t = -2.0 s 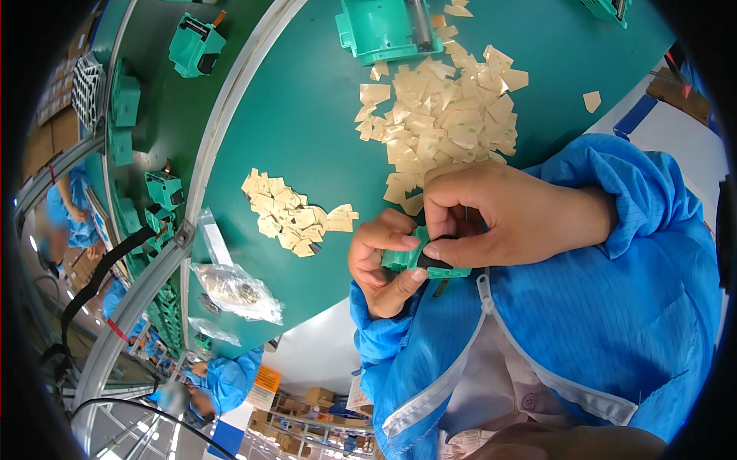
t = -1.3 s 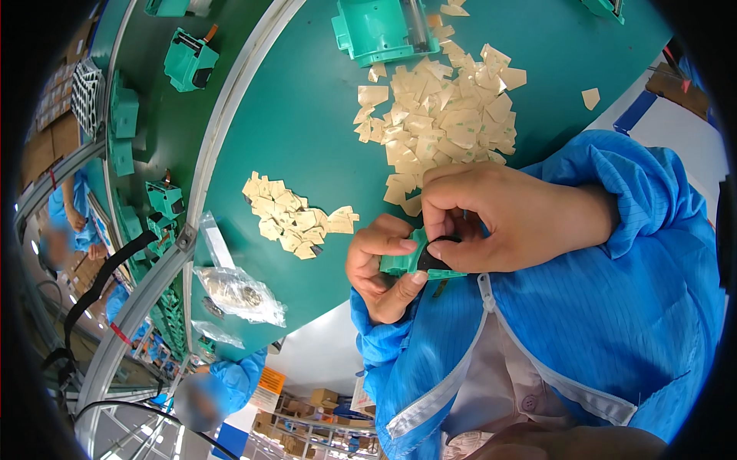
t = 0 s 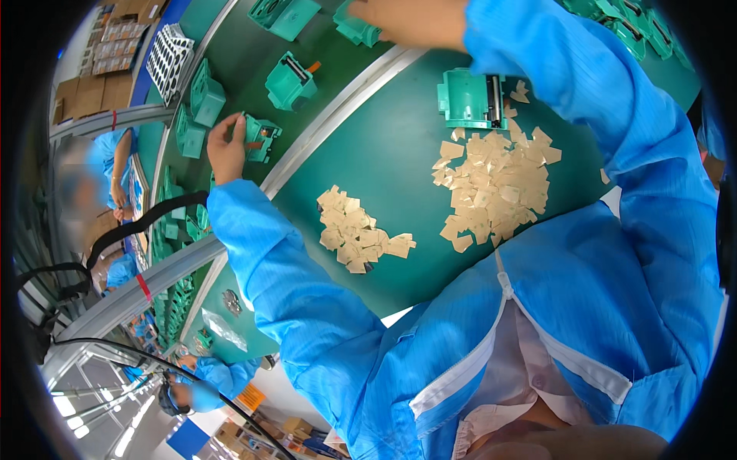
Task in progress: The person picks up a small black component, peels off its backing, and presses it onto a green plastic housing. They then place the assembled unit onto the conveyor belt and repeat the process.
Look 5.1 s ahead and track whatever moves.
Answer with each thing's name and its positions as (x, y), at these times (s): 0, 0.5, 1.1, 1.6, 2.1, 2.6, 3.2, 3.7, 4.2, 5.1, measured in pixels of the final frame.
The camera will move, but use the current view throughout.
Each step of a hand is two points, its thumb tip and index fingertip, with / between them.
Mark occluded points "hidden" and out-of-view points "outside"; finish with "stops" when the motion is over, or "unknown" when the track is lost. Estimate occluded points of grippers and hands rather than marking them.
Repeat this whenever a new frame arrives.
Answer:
green plastic housing: (259, 138) (260, 155) stops
green plastic housing: (358, 23) (394, 146) (418, 150) (418, 150) (418, 150) (418, 150) (418, 150) (418, 150) (418, 150) (448, 253)
small black adhesive component: hidden hidden (439, 245) (458, 232) (454, 226) (452, 220) (443, 214) (444, 225) (480, 255) (497, 234)
left hand: (240, 119)/(238, 112) (404, 260)/(395, 240) (443, 247)/(422, 229) (461, 237)/(451, 222) (458, 241)/(450, 229) (460, 233)/(453, 220) (436, 223)/(430, 212) (432, 240)/(423, 231) (463, 256)/(450, 229) (422, 251)/(428, 219)
right hand: (383, 25)/(371, 17) (429, 157)/(419, 146) (453, 241)/(442, 222) (480, 235)/(478, 224) (484, 207)/(489, 200) (472, 217)/(464, 210) (462, 218)/(463, 206) (482, 188)/(488, 176) (485, 250)/(480, 239) (494, 234)/(504, 227)

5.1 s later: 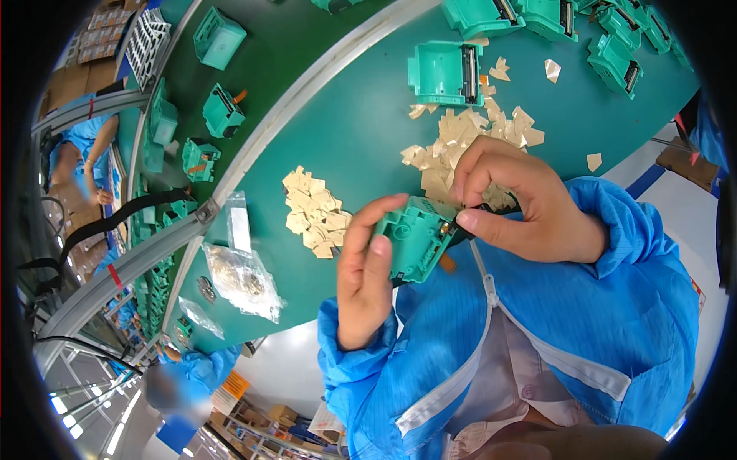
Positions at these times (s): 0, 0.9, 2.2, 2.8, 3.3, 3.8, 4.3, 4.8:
green plastic housing: (415, 238) (431, 251) (436, 251) (450, 258) (453, 258) (451, 256) stops
small black adhesive component: (470, 219) (471, 228) (461, 231) (460, 263) stops
left hand: (387, 236)/(395, 201) (451, 247)/(441, 218) (448, 251)/(441, 226) (443, 275)/(431, 245) (446, 278)/(436, 249) stops
right hand: (466, 218)/(477, 211) (465, 231)/(479, 224) (461, 232)/(479, 223) (463, 258)/(475, 252) (467, 262)/(484, 254) (467, 264)/(484, 253) (468, 264)/(484, 250) (473, 260)/(493, 243)

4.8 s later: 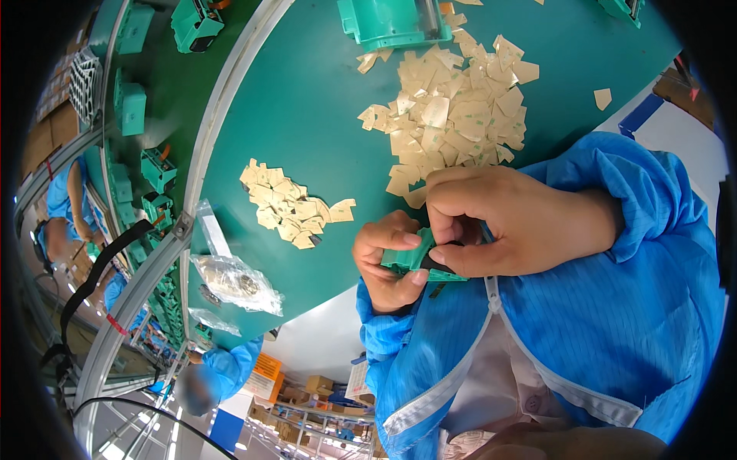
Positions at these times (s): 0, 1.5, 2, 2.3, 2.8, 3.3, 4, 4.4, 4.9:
green plastic housing: (417, 256) (415, 258) (413, 257) (412, 257) (407, 262) (234, 201) (134, 193) stops
green plastic housing: hidden hidden hidden hidden hidden outside (200, 33) (294, 98) (310, 93)
small black adhesive component: (436, 262) (432, 264) (431, 263) (431, 262) (414, 256) (243, 175) hidden hidden hidden
left hand: (424, 273)/(405, 238) (422, 280)/(400, 241) (422, 280)/(402, 241) (422, 279)/(400, 243) (399, 283)/(376, 242) (230, 175)/(233, 155) (270, 200)/(261, 185) (320, 212)/(309, 206) (278, 221)/(272, 213)
right hand: (446, 260)/(470, 236) (442, 259)/(455, 248) (442, 259)/(462, 244) (441, 260)/(462, 241) (405, 225)/(415, 232) (295, 147)/(315, 134) (258, 26)/(227, 18) (364, 110)/(334, 106) (361, 210)/(343, 193)

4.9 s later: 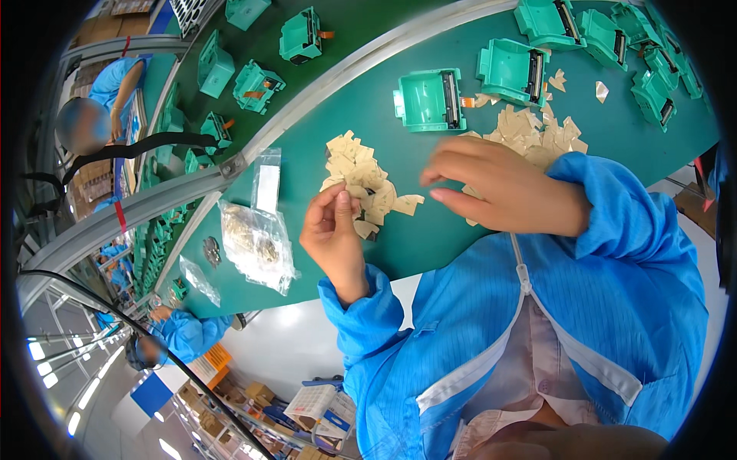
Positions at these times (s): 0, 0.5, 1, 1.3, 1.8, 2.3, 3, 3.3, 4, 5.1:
small black adhesive component: hidden (383, 189) (450, 215) (463, 209) (475, 210) (468, 201) (462, 192) (454, 174) (458, 186) (481, 174)
beige backing paper piece: hidden hidden hidden hidden hidden (471, 223) (466, 203) (441, 155) stops
left hand: (344, 193)/(341, 185) (346, 195)/(340, 185) (432, 228)/(440, 213) (456, 231)/(453, 213) (473, 218)/(470, 207) (462, 220)/(460, 207) (456, 204)/(452, 194) (448, 190)/(444, 179) (451, 196)/(442, 183) (474, 206)/(480, 193)
right hand: (441, 198)/(433, 180) (388, 203)/(396, 195) (474, 228)/(464, 225) (491, 233)/(484, 223) (492, 220)/(495, 206) (506, 182)/(507, 176) (496, 198)/(504, 181) (476, 196)/(475, 178) (482, 192)/(485, 181) (497, 167)/(499, 160)

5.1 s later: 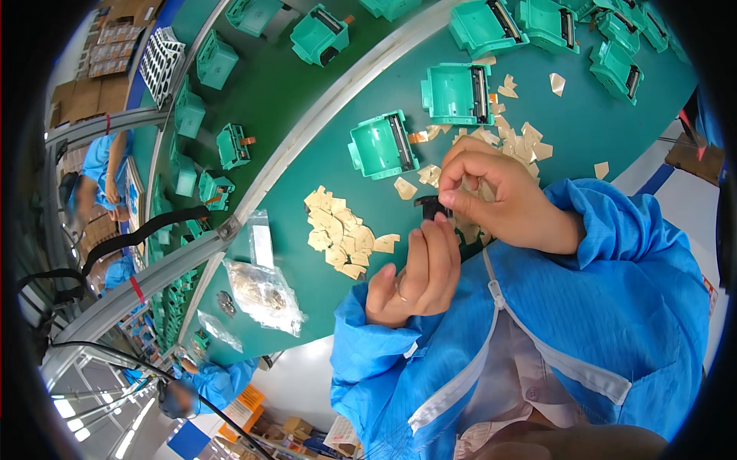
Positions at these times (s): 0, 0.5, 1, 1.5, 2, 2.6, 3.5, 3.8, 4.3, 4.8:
green plastic housing: (389, 7) outside (445, 278) (454, 275) (454, 278) (453, 278) (465, 290) stops
small black adhesive component: (432, 207) outside (406, 179) (480, 253) (478, 258) (480, 262) (475, 290) stops
left hand: (431, 238)/(435, 224) (403, 218)/(409, 203) (448, 288)/(431, 235) (461, 270)/(458, 241) (468, 275)/(463, 244) (467, 275)/(464, 251) (453, 303)/(452, 275) stops
right hand: (444, 198)/(446, 190) (398, 3)/outside (471, 269)/(423, 184) (494, 258)/(506, 254) (490, 262)/(501, 258) (482, 260)/(490, 254) (475, 284)/(483, 279) stops

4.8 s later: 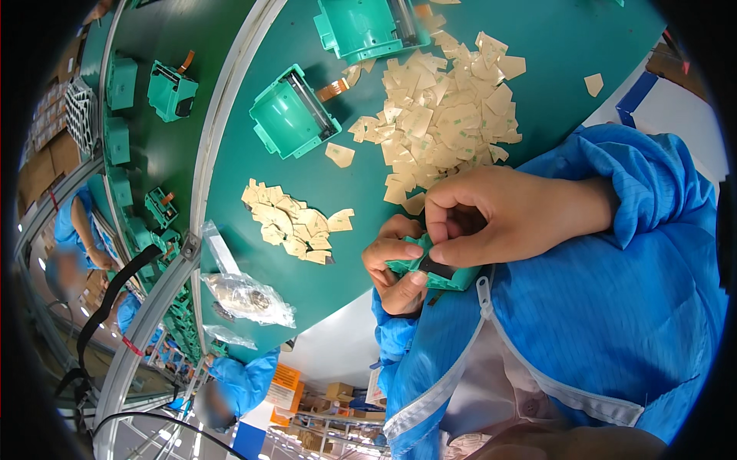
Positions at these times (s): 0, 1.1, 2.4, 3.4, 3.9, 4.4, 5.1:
green plastic housing: (433, 264) (429, 262) (154, 214) stops
small black adhesive component: hidden hidden hidden (369, 235) (399, 222) (414, 211) (388, 213)
left hand: (422, 283)/(412, 250) (424, 281)/(411, 250) (145, 200)/(135, 194) (369, 245)/(354, 241) (408, 232)/(393, 222) (411, 224)/(404, 213) (401, 223)/(384, 213)
right hand: (439, 265)/(449, 249) (444, 260)/(452, 245) outside (375, 200)/(351, 195) (412, 243)/(392, 212) (434, 203)/(418, 201) (417, 204)/(398, 191)

